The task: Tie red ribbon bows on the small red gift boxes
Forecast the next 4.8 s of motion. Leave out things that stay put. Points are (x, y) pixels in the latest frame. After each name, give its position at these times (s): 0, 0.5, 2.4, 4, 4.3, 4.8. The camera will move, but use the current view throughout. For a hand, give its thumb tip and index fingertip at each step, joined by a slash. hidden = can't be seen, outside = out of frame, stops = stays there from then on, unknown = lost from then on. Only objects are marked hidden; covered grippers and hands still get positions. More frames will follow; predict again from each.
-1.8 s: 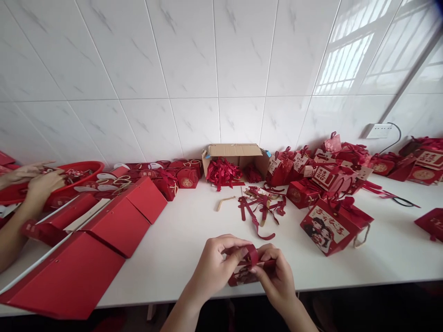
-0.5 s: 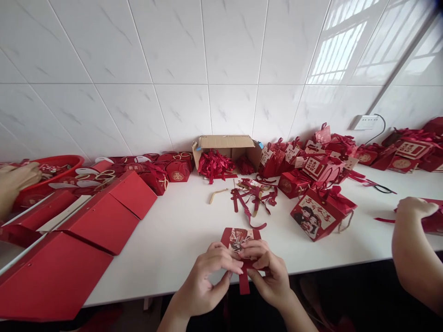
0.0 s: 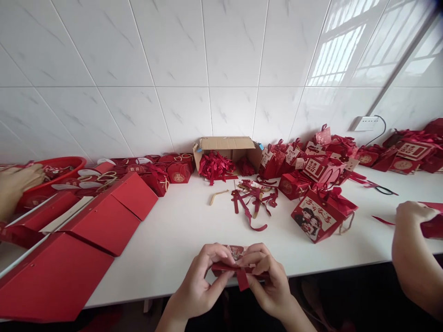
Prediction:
red gift box with illustrated tag: (237, 263) (232, 269) (327, 200) stops
plain red gift box: (59, 275) (59, 275) hidden (229, 249) (228, 251) (228, 255)
white illustrated card tag: hidden hidden hidden hidden (262, 171) (257, 229)
right hand: (249, 273)/(258, 282) (252, 272)/(264, 283) (286, 228)/(290, 222) unknown

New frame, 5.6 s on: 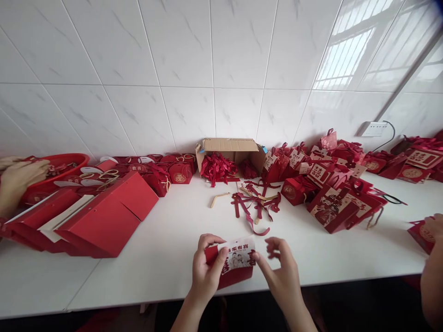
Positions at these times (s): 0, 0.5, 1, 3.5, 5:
plain red gift box: (230, 265) (231, 262) (231, 264) hidden (243, 278)
white illustrated card tag: (237, 255) (232, 255) (231, 257) hidden (243, 273)
red ribbon strip: hidden hidden hidden (278, 207) (300, 220)
left hand: (224, 248)/(222, 244) (217, 248)/(218, 240) (215, 249)/(218, 243) unknown
right hand: (252, 254)/(258, 245) (237, 242)/(238, 239) (235, 244)/(238, 241) (285, 213)/(280, 217) (291, 237)/(290, 236)

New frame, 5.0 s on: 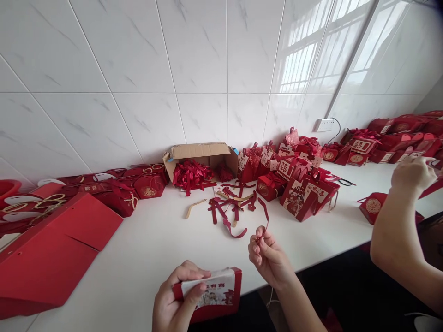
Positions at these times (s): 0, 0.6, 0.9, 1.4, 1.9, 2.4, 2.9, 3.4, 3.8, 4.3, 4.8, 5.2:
plain red gift box: (211, 295) (228, 308) (226, 316) (208, 287) (214, 279) (213, 282) (218, 296) (211, 293) (216, 287) (220, 284) (219, 283) (216, 280)
white illustrated card tag: (211, 290) (228, 302) (226, 310) (207, 281) (213, 272) (211, 277) (213, 294) (195, 302) (211, 287) (213, 284) (212, 283) (209, 278)
red ribbon strip: (265, 219) (243, 237) (246, 236) (261, 234) (235, 241) (236, 250) (226, 266) (200, 296) (182, 310) (185, 315) (191, 314) (196, 325)
left hand: (201, 281)/(200, 282) (225, 293)/(223, 291) (221, 301)/(219, 302) (201, 271)/(199, 271) (209, 266)/(207, 264) (204, 276)/(208, 270) (184, 283)/(207, 272) (201, 275)/(205, 272) (182, 289)/(187, 288) (186, 295)/(192, 294) (194, 300)/(199, 299) (196, 326)/(203, 323)
right hand: (258, 238)/(257, 237) (240, 258)/(239, 258) (234, 264)/(234, 264) (251, 252)/(250, 254) (224, 270)/(221, 272) (219, 272)/(214, 272) (224, 287)/(235, 280) (213, 312)/(226, 302) (207, 313)/(221, 305) (207, 310)/(221, 304) (210, 310)/(222, 303) (219, 300)/(224, 304)

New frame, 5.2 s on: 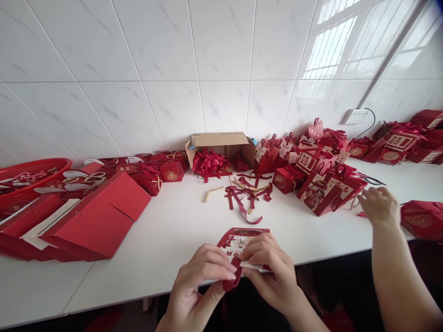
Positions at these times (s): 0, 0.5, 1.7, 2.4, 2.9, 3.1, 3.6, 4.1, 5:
plain red gift box: (242, 249) (238, 250) (243, 259) (249, 254) (308, 202) (314, 191) stops
white illustrated card tag: (237, 246) (235, 249) (241, 255) (251, 248) (311, 194) (316, 184) stops
red ribbon strip: (232, 276) (227, 278) (248, 250) (248, 234) (317, 182) (322, 171) stops
red ribbon strip with bow: (246, 215) (246, 215) (246, 215) (246, 215) (246, 215) (246, 215) (242, 209) (247, 226) (242, 264)
left hand: (226, 281)/(234, 279) (231, 273)/(225, 254) (235, 247)/(237, 245) (243, 234)/(247, 233) (209, 235)/(198, 220) (203, 245)/(194, 232) (208, 256)/(205, 245) (215, 248)/(212, 242) (235, 251)/(237, 255)
right hand: (244, 266)/(250, 269) (242, 268)/(246, 275) (247, 245)/(245, 249) (247, 260)/(251, 239) (310, 206)/(319, 203) (311, 192)/(333, 190) (239, 213)/(239, 211) (245, 215)/(242, 217) (243, 255)/(240, 261)

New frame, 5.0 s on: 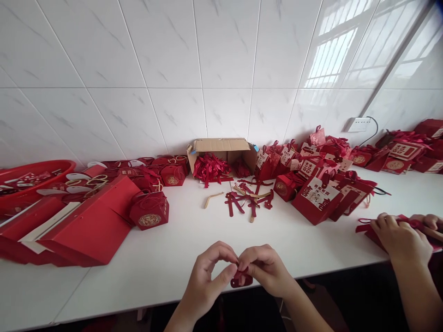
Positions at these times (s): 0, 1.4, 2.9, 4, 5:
plain red gift box: (89, 233) (82, 236) (258, 232) (246, 229) (241, 231)
white illustrated card tag: hidden hidden hidden (227, 168) (238, 210)
red ribbon strip with bow: (241, 278) (241, 285) (265, 229) (256, 226) (261, 222)
left hand: (235, 263)/(237, 267) (85, 230)/(30, 231) (229, 188)/(231, 188) (220, 171)/(219, 171) (235, 224)/(235, 213)
right hand: (242, 267)/(240, 273) (247, 275)/(238, 287) (269, 226)/(266, 230) (254, 226)/(250, 232) (265, 233)/(263, 236)

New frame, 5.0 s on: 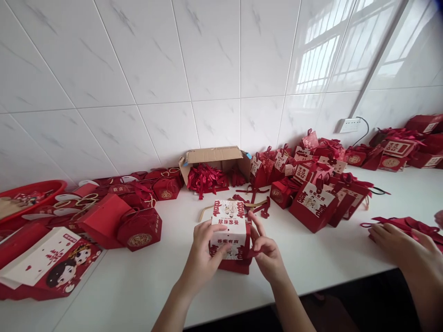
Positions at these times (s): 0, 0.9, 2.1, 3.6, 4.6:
white illustrated card tag: (229, 227) (231, 234) (223, 245) (224, 250) (230, 248)
red ribbon strip with bow: (249, 243) (243, 254) (231, 249) (229, 241) (220, 252)
left hand: (226, 243)/(226, 230) (210, 235)/(207, 221) (221, 238)/(219, 237) (236, 260)/(207, 232) (199, 265)/(201, 267)
right hand: (257, 251)/(256, 254) (245, 249)/(245, 251) (231, 242)/(226, 242) (230, 239)/(238, 238) (236, 239)/(243, 240)

